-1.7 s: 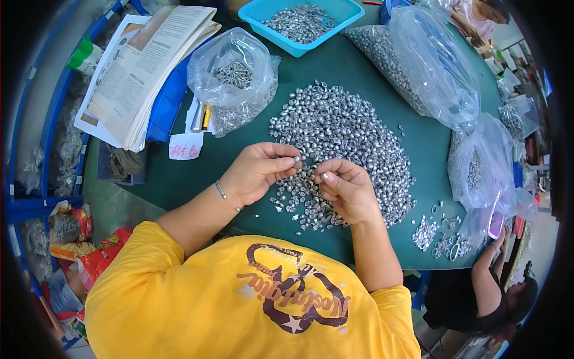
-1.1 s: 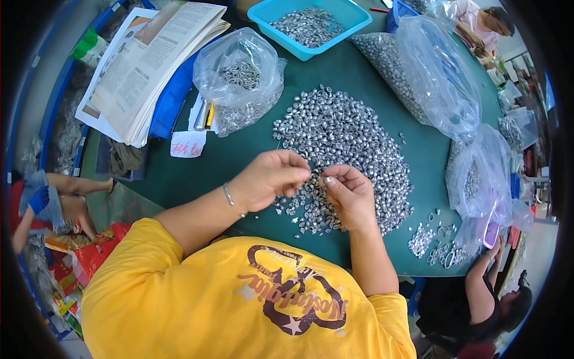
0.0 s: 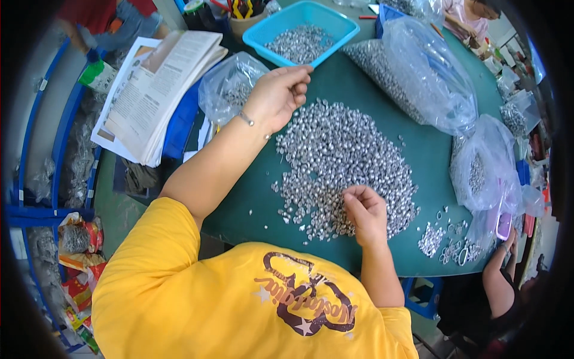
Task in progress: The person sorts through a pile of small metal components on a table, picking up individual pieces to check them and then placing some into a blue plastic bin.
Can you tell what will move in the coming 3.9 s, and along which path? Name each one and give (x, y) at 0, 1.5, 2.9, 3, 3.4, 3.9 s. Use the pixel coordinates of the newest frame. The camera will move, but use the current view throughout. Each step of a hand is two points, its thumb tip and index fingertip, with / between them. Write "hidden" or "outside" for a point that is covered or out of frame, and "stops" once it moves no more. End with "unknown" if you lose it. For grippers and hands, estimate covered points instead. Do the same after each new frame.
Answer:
left hand: (303, 70)/(310, 71) (287, 169)/(295, 164) (294, 178)/(295, 173) (297, 178)/(295, 176) (291, 173)/(298, 171) (305, 167)/(302, 163)
right hand: (346, 196)/(344, 195) (314, 180)/(316, 179) (314, 178)/(316, 177) (314, 178)/(317, 178) (330, 170)/(323, 165) (344, 184)/(346, 181)

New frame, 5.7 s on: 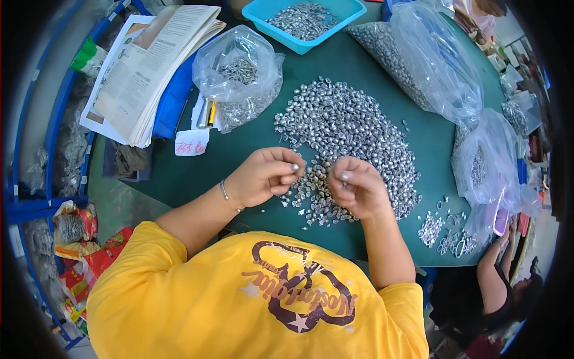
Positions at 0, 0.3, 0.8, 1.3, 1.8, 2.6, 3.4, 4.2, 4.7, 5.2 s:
handful of small silver metal caps: hidden hidden (280, 160) (291, 169) hidden hidden hidden hidden (276, 153) hidden
left hand: (294, 169)/(302, 163) (292, 166)/(295, 157) (297, 168)/(300, 164) (307, 170)/(311, 170) (294, 157)/(298, 168) (302, 170)/(299, 168) (308, 165)/(310, 160) (302, 160)/(310, 160) (278, 139)/(288, 139) (286, 161)/(286, 156)
right hand: (344, 171)/(336, 172) (312, 173)/(309, 167) (330, 168)/(325, 164) (349, 170)/(337, 170) (333, 172)/(329, 173) (326, 176)/(326, 172) (328, 188)/(332, 181) (317, 177)/(323, 174) (320, 170)/(320, 168) (314, 169)/(303, 161)

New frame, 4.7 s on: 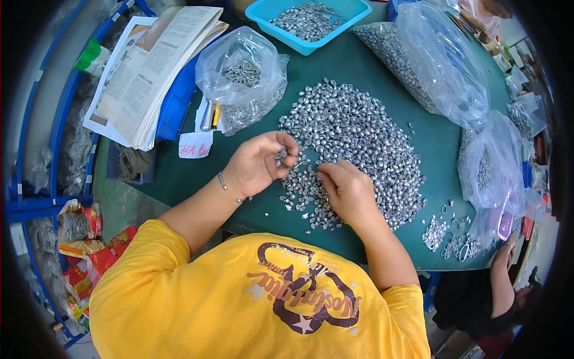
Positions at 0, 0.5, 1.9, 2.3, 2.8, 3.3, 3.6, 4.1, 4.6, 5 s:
handful of small silver metal caps: (281, 157) hidden (292, 178) (272, 161) (252, 159) (260, 161) (265, 163) (272, 165) (276, 167) (279, 170)
left hand: (283, 143)/(294, 143) (291, 165)/(291, 160) (309, 192)/(312, 185) (284, 167)/(281, 163) (265, 139)/(263, 143) (300, 194)/(299, 187) (295, 189)/(296, 182) (281, 169)/(289, 164) (285, 171)/(294, 165) (287, 174)/(294, 168)
right hand: (325, 174)/(326, 172) (319, 173)/(308, 165) (326, 185)/(324, 181) (353, 176)/(343, 182) (303, 152)/(308, 151) (343, 173)/(335, 170) (345, 178)/(338, 174) (303, 181)/(308, 176) (321, 177)/(318, 171) (338, 175)/(333, 168)

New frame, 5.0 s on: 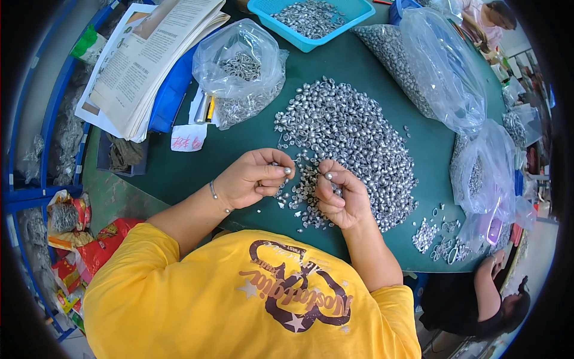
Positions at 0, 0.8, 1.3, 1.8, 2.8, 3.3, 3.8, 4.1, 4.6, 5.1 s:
handful of small silver metal caps: (274, 166) hidden hidden (234, 136) (257, 164) (263, 163) (271, 162) (274, 164) (405, 106) (476, 78)
left hand: (281, 171)/(289, 165) (292, 173)/(292, 167) (305, 179)/(313, 168) (233, 121)/(245, 125) (279, 170)/(280, 166) (272, 140)/(277, 140) (287, 140)/(297, 136) (290, 141)/(301, 138) (341, 158)/(346, 154) (300, 146)/(306, 134)
right hand: (333, 174)/(328, 167) (312, 170)/(316, 167) (323, 169)/(318, 174) (321, 165)/(319, 173) (299, 145)/(294, 142) (302, 129)/(300, 131) (324, 129)/(316, 134) (327, 132)/(319, 137) (332, 140)/(313, 132) (497, 74)/(483, 66)

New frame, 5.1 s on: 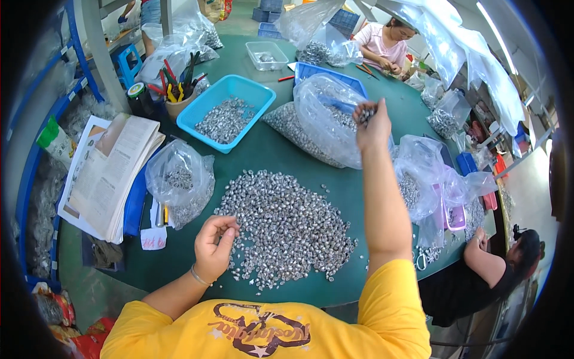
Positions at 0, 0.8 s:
left hand: (232, 230)/(234, 220) (253, 245)/(267, 230)
right hand: (384, 99)/(368, 101) (279, 252)/(272, 237)

